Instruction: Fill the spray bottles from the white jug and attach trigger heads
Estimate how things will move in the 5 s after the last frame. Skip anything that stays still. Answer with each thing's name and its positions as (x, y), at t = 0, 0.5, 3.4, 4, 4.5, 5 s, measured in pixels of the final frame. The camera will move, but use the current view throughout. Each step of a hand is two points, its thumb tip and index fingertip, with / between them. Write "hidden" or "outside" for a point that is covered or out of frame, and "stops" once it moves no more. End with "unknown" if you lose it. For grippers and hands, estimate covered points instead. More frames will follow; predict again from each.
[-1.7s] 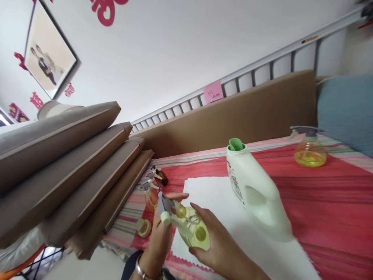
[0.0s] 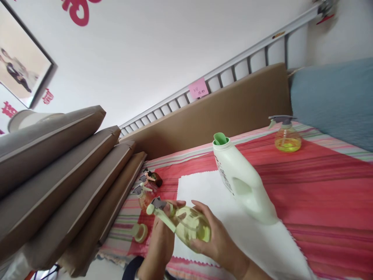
grey and pale green trigger head: (158, 206) (162, 204) (154, 198) (152, 200) (159, 201) (165, 190)
right hand: (193, 241)/(193, 204) (197, 227)/(202, 206) (202, 223)/(192, 212) (201, 230)/(194, 212) (201, 218)/(184, 227) (202, 217)/(187, 235)

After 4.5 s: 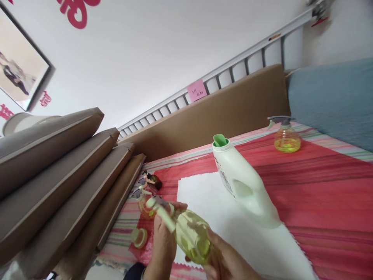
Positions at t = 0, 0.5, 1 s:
grey and pale green trigger head: (159, 205) (165, 195) (166, 196)
right hand: (202, 222)/(184, 233) (203, 222)/(187, 241) (203, 224)/(195, 253)

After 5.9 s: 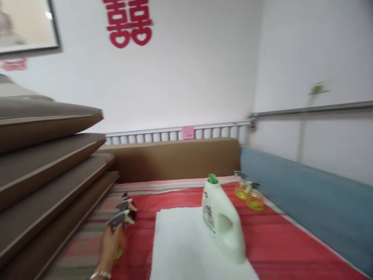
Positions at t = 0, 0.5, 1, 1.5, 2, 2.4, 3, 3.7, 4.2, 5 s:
yellow translucent spray bottle: (118, 245) (143, 270) outside outside outside outside outside outside outside (188, 272)
grey and pale green trigger head: (119, 219) (130, 238) (153, 277) outside outside outside outside outside outside (180, 268)

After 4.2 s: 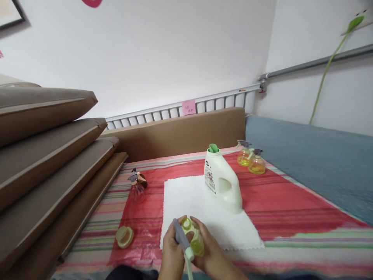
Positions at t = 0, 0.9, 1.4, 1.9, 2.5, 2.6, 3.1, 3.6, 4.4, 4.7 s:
yellow translucent spray bottle: (194, 237) (191, 221) (190, 222) (191, 224) (194, 223) (194, 224) (196, 223) stops
grey and pale green trigger head: (182, 238) (184, 219) (187, 219) (191, 220) (193, 224) (194, 224) (196, 224) stops
white jug with green spout: (221, 180) (221, 180) (225, 189) (248, 221) (242, 222) (243, 222) (244, 221) stops
left hand: (193, 234)/(186, 218) (190, 220)/(186, 206) (189, 222)/(188, 207) (190, 225)/(190, 208) (192, 227)/(192, 213) stops
right hand: (190, 254)/(191, 218) (238, 187)/(242, 181) (225, 180)/(232, 186) (251, 204)/(263, 213) (244, 219)/(252, 224) (243, 218)/(253, 224) (240, 210)/(253, 217) (238, 209)/(250, 214) (236, 208)/(246, 211) (236, 206)/(246, 211)

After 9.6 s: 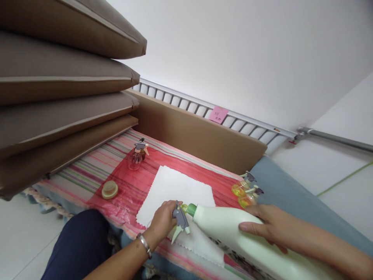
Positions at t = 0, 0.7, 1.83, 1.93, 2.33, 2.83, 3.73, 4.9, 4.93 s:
yellow translucent spray bottle: (182, 217) (182, 217) (175, 213) (175, 211) (175, 208) (186, 197) (202, 212) stops
grey and pale green trigger head: (181, 219) (181, 219) (171, 203) (171, 201) (168, 196) (173, 188) (192, 149) (196, 181) (196, 181)
white jug with green spout: (240, 238) (240, 237) (234, 228) (228, 213) (217, 192) (219, 196) stops
left hand: (176, 218)/(182, 207) (177, 219)/(182, 206) (174, 209)/(178, 197) (175, 208)/(177, 196) (178, 201)/(173, 193) (186, 194)/(177, 183) (210, 147)/(200, 141) (208, 180)/(209, 184) (208, 181)/(209, 185)
right hand: (240, 224)/(247, 232) (238, 222)/(244, 229) (250, 214)/(253, 229) (245, 208)/(245, 219) (223, 195)/(223, 202) (243, 208)/(240, 204) (215, 220)/(202, 211) (217, 215)/(201, 208) (217, 215)/(200, 208)

